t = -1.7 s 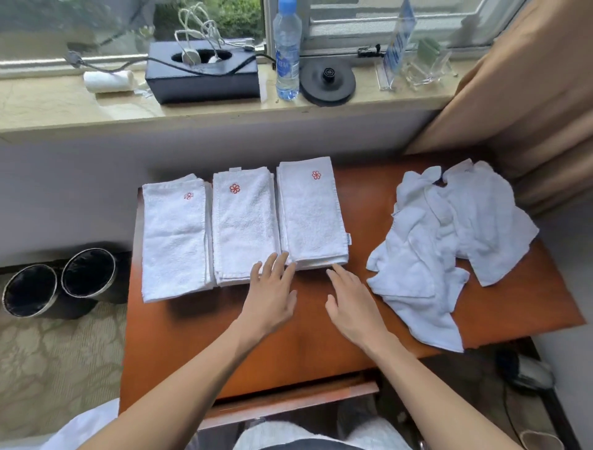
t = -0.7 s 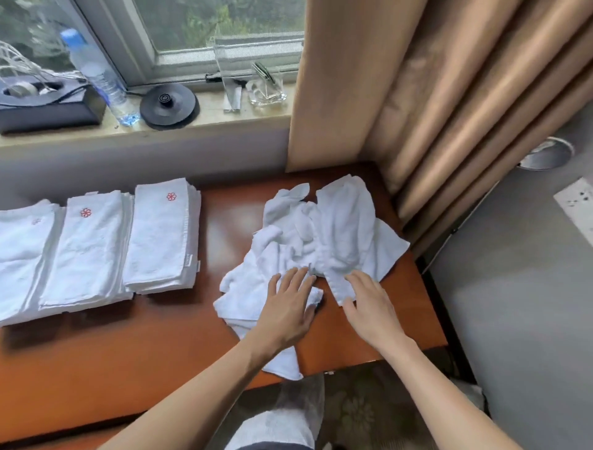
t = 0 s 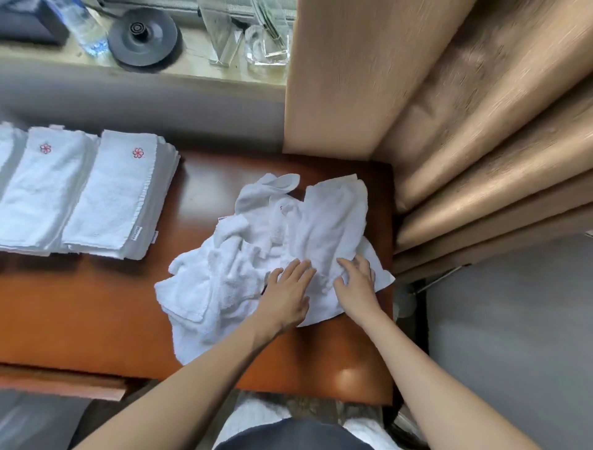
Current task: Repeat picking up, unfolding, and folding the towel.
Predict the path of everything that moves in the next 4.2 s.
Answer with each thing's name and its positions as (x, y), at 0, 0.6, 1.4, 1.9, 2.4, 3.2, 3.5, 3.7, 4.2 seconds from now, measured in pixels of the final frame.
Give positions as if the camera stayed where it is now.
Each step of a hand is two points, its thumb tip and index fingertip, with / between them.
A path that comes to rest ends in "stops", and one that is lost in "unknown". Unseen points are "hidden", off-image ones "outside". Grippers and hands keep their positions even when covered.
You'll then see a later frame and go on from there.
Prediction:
white towel with red flower logo: (334, 227) (339, 224) (361, 283) (377, 238) (400, 252) (415, 268) (414, 276) (407, 268) (386, 265)
left hand: (305, 296)/(312, 267) (360, 280)/(334, 249) (426, 243)/(419, 239) (406, 235)/(384, 246) (447, 266)/(449, 242) (472, 271)/(499, 263) (482, 281)/(502, 265) (476, 286)/(495, 269) (402, 271)/(438, 267)
right hand: (340, 279)/(338, 262) (372, 269)/(349, 247) (428, 249)/(435, 242) (488, 226)/(465, 222) (485, 259)/(469, 195) (468, 270)/(484, 265) (489, 280)/(485, 265) (471, 275)/(482, 270) (476, 256)/(488, 257)

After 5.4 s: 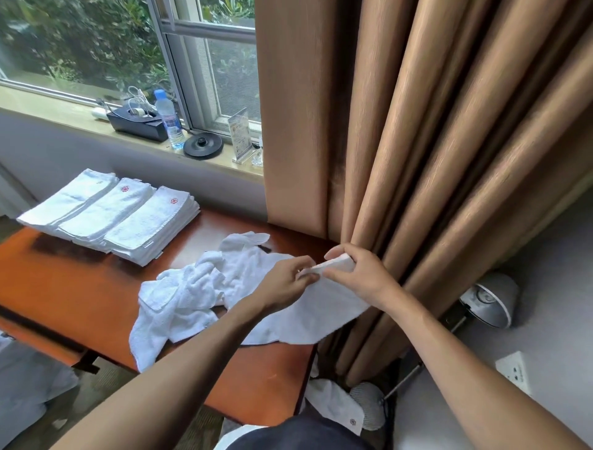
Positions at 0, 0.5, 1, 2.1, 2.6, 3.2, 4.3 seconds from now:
white towel with red flower logo: (332, 297) (303, 304) (312, 306) (259, 283) (155, 270) (48, 221) outside
left hand: (315, 273)/(316, 279) (296, 283)/(293, 287) (288, 280)/(283, 276) (239, 259)/(245, 253) (124, 241)/(121, 237) (29, 196)/(29, 190) outside
right hand: (324, 271)/(327, 262) (334, 292)/(335, 278) (328, 291)/(326, 292) (280, 247)/(273, 249) (178, 232)/(175, 228) (81, 208)/(79, 200) (19, 174)/(11, 168)

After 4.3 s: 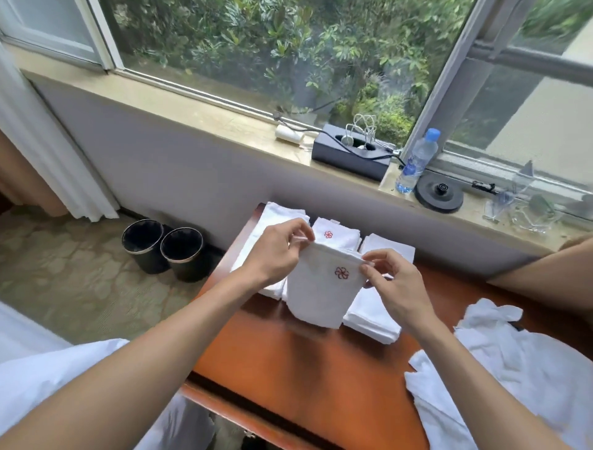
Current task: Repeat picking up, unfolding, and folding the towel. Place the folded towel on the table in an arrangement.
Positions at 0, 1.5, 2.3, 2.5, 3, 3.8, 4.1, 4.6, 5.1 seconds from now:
white towel with red flower logo: (323, 284) (321, 270) (326, 261) (318, 262) stops
white towel with red flower logo: (547, 385) (547, 385) (547, 385) (547, 385) (547, 385) (547, 385) (547, 385) (547, 385) (589, 418)
left hand: (300, 242)/(309, 243) (324, 221)/(332, 219) (311, 279)/(322, 263) (310, 300)/(321, 282) (374, 404)/(387, 372) outside outside/(547, 437) outside outside
right hand: (362, 267)/(363, 263) (352, 238)/(350, 232) (328, 291)/(336, 274) (325, 313)/(332, 293) (404, 413)/(408, 385) outside outside/(545, 445) outside outside

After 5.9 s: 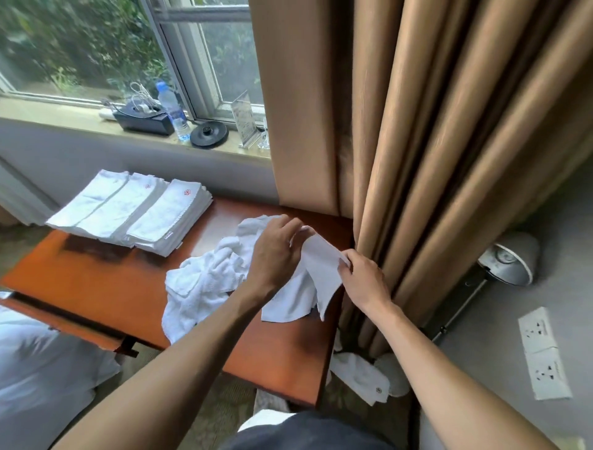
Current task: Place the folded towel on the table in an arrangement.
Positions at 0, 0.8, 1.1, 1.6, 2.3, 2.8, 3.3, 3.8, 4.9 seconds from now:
white towel with red flower logo: (318, 264) (344, 291) (339, 300) (328, 309) (327, 302) (331, 305) (320, 271) (331, 281) (355, 301)
left hand: (307, 228)/(301, 237) (320, 245)/(314, 250) (326, 266)/(328, 266) (324, 266)/(330, 263) (332, 262)/(330, 263) (326, 257)/(333, 253) (306, 233)/(315, 226) (295, 245)/(298, 242) (331, 294)/(330, 295)
right hand: (343, 261)/(340, 263) (351, 256)/(366, 278) (326, 265)/(325, 274) (326, 266)/(338, 269) (335, 267)/(337, 266) (332, 267)/(344, 264) (335, 252)/(347, 256) (349, 245)/(343, 245) (351, 243)/(349, 241)

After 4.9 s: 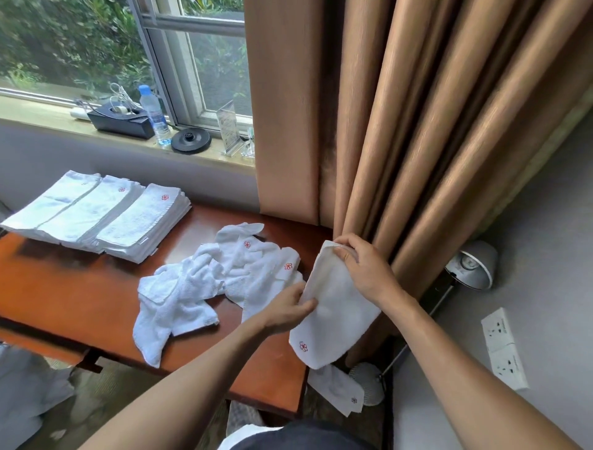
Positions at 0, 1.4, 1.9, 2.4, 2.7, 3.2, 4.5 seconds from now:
white towel with red flower logo: (334, 306) (320, 314) (304, 300) (309, 294) (301, 281) (304, 287) (103, 240)
left hand: (313, 297)/(312, 298) (286, 271)/(281, 278) (292, 271)/(286, 279) (308, 258)/(302, 254) (302, 254)/(293, 254) (278, 259)/(277, 255) (50, 211)/(49, 211)
right hand: (335, 246)/(332, 245) (315, 288)/(317, 296) (315, 268)/(311, 276) (330, 255)/(330, 253) (329, 251)/(328, 254) (324, 246)/(320, 240) (108, 202)/(107, 189)

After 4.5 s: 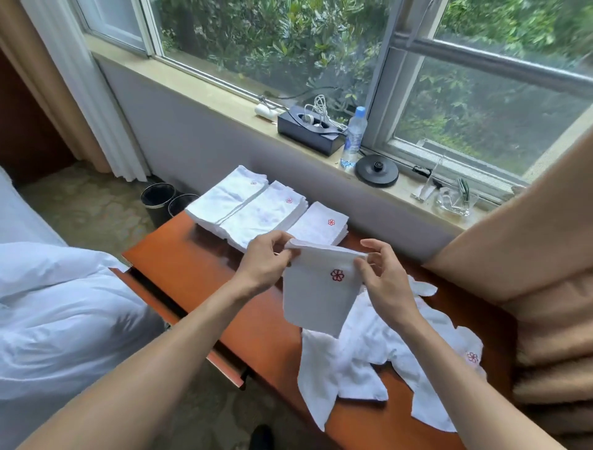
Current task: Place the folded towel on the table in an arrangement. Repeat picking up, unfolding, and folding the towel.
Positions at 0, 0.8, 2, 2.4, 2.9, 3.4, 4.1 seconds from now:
white towel with red flower logo: (321, 288) (294, 235) (304, 246) (306, 235) (297, 234) stops
left hand: (295, 251)/(296, 253) (281, 180)/(282, 179) (308, 219)/(314, 209) (290, 252)/(301, 241) (319, 306)/(334, 293) (402, 373)/(419, 354) (427, 373)/(436, 360)
right hand: (358, 261)/(360, 246) (327, 202)/(327, 197) (326, 233)/(329, 226) (304, 269)/(308, 259) (359, 331)/(361, 317) (455, 413)/(453, 385) (473, 388)/(460, 368)

